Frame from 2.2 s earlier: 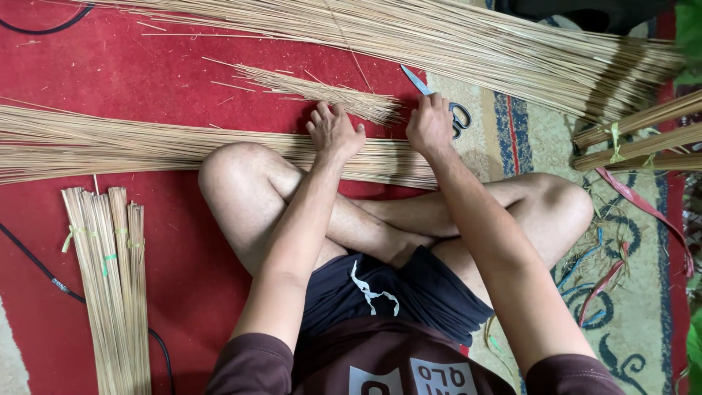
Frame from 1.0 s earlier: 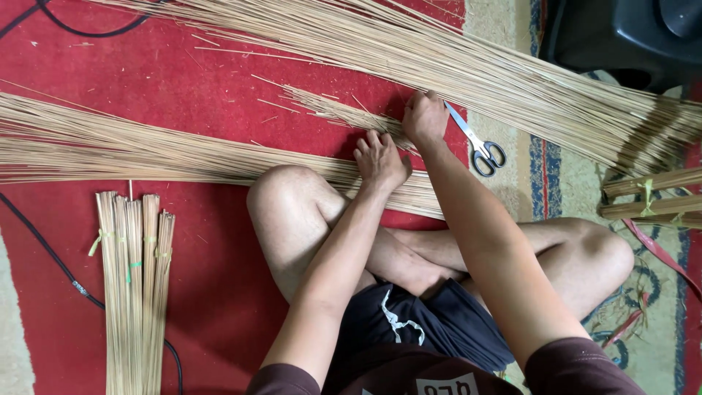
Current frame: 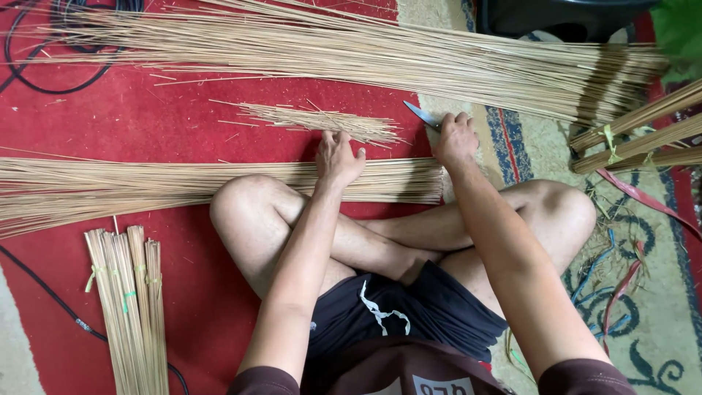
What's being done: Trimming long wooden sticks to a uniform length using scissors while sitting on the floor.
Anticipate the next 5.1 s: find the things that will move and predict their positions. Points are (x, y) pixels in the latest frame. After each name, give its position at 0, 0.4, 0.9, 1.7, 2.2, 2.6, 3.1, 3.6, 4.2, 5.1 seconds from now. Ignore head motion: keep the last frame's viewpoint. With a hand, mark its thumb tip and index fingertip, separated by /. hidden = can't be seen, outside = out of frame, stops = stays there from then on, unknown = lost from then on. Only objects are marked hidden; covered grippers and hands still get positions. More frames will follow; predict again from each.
long thin wooden stick: hidden hidden hidden (342, 81) (303, 140) (278, 161) (250, 174) (214, 159) (226, 147) (223, 151)
left hand: (361, 151)/(347, 142) (346, 124)/(338, 111) (327, 102)/(322, 81) (332, 93)/(329, 80) (317, 142)/(320, 139) (389, 165)/(389, 162) (389, 172)/(389, 168) (362, 163)/(360, 160) (355, 154)/(359, 151) (350, 164)/(349, 163)
right hand: (435, 149)/(450, 126) (404, 113)/(412, 105) (369, 89)/(374, 79) (371, 83)/(373, 77) (425, 150)/(428, 146) (411, 173)/(414, 170) (409, 177)/(413, 175) (430, 164)/(428, 163) (435, 158)/(430, 157) (431, 169)/(430, 166)

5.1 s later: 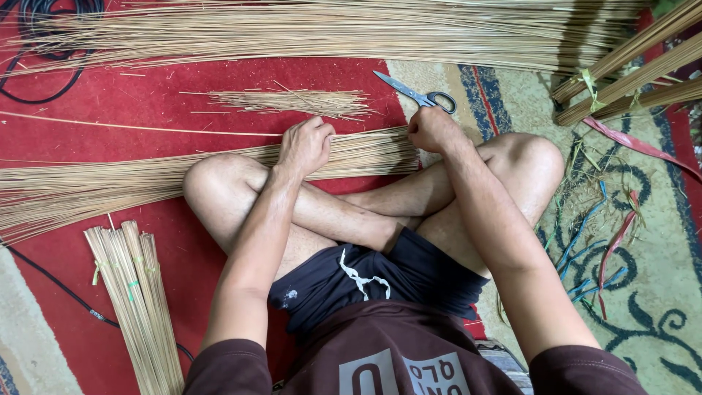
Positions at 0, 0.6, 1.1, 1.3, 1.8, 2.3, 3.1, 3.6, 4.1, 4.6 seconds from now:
long thin wooden stick: (203, 132) (202, 148) (202, 144) (197, 154) (211, 173) (220, 204) (252, 173) (283, 155) (371, 155) (419, 169)
long thin wooden stick: hidden hidden hidden (203, 157) (212, 178) (227, 204) (252, 176) (309, 154) (394, 157) (441, 174)
left hand: (328, 138)/(327, 137) (328, 148)/(325, 148) (326, 144)/(328, 147) (326, 144)/(329, 143) (345, 161)/(347, 163) (344, 184)/(349, 192) (353, 166)/(351, 166) (342, 152)/(338, 151) (354, 150)/(349, 150) (370, 160)/(370, 158)
right hand: (411, 138)/(410, 135) (411, 139)/(412, 142) (413, 140)/(414, 139) (413, 129)/(412, 125) (458, 143)/(471, 127) (470, 154)/(480, 141) (430, 177)/(433, 172) (441, 165)/(442, 159) (438, 172)/(438, 165) (416, 180)/(418, 175)

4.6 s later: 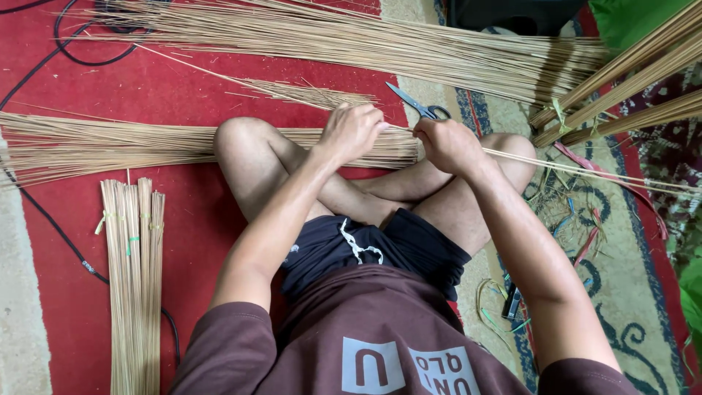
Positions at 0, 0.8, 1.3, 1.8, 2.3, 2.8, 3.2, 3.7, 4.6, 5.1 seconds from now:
black-handled scissors: (422, 111) (422, 111) (422, 111) (422, 111) (422, 111) (423, 107) (427, 111) (382, 81) (361, 89) (369, 100)
long thin wooden stick: (422, 133) (467, 174) (460, 185) (429, 176) (413, 176) (405, 165) (404, 166) (408, 174) (403, 178) (412, 189)
long thin wooden stick: (441, 138) (487, 183) (474, 192) (438, 186) (430, 192) (424, 180) (423, 181) (426, 187) (420, 190) (429, 202)
left hand: (380, 124)/(380, 124) (362, 129)/(361, 130) (351, 123)/(350, 123) (348, 112)/(331, 81) (333, 98)/(338, 92) (330, 95)/(334, 94) (333, 97)/(338, 95) (341, 103)/(345, 98) (345, 108)/(349, 101) (349, 118)/(354, 116)
right hand: (421, 138)/(422, 137) (418, 152)/(419, 159) (409, 149)/(405, 159) (370, 127)/(371, 138) (368, 129)/(365, 136) (437, 120)/(444, 111) (434, 122)/(443, 117) (380, 91)/(399, 88) (367, 96)/(385, 86) (369, 106)/(394, 99)

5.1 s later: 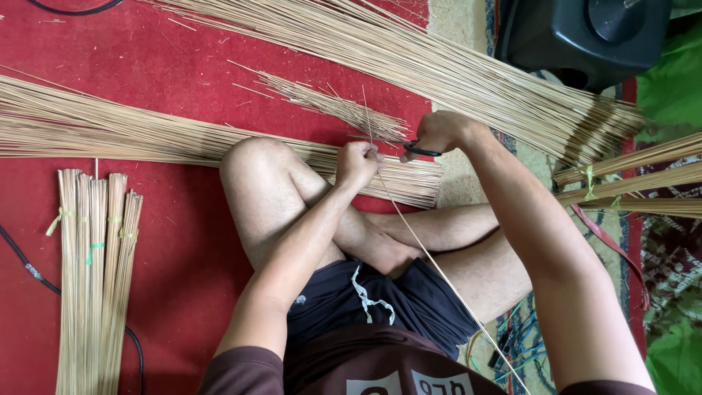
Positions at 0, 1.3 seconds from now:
black-handled scissors: (404, 145) (437, 128)
long thin wooden stick: (426, 251) (432, 268)
right hand: (407, 161)/(434, 156) (445, 152)/(454, 150)

